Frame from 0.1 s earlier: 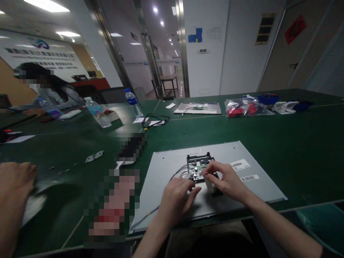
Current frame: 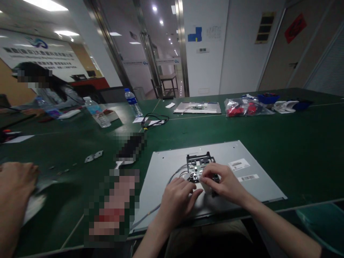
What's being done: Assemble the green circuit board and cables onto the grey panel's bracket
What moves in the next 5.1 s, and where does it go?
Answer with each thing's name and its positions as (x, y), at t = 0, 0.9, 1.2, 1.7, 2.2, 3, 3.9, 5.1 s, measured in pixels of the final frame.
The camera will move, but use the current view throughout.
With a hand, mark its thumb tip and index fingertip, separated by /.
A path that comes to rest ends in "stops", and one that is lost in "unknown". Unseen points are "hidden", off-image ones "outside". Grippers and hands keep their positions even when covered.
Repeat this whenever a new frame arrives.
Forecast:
flat grey ribbon cable: (207, 187) (205, 189) (205, 189) (205, 186) (203, 183) (203, 180) stops
left hand: (199, 190)/(195, 193) (201, 195)/(198, 196) (202, 195)/(203, 190) (204, 198)/(206, 193) (206, 200)/(207, 198) (206, 201)/(207, 200) (206, 201)/(208, 196) (205, 201)/(204, 201)

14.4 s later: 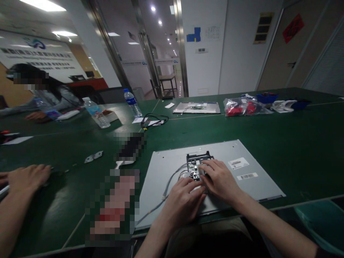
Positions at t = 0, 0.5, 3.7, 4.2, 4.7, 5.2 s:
left hand: (203, 196)/(208, 192) (203, 195)/(207, 191) (91, 161)/(87, 154) unknown

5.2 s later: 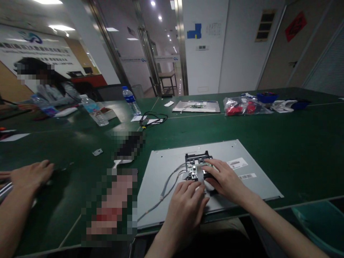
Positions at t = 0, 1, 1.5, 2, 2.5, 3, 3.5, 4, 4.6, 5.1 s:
right hand: (210, 178)/(201, 168) (207, 185)/(200, 173) stops

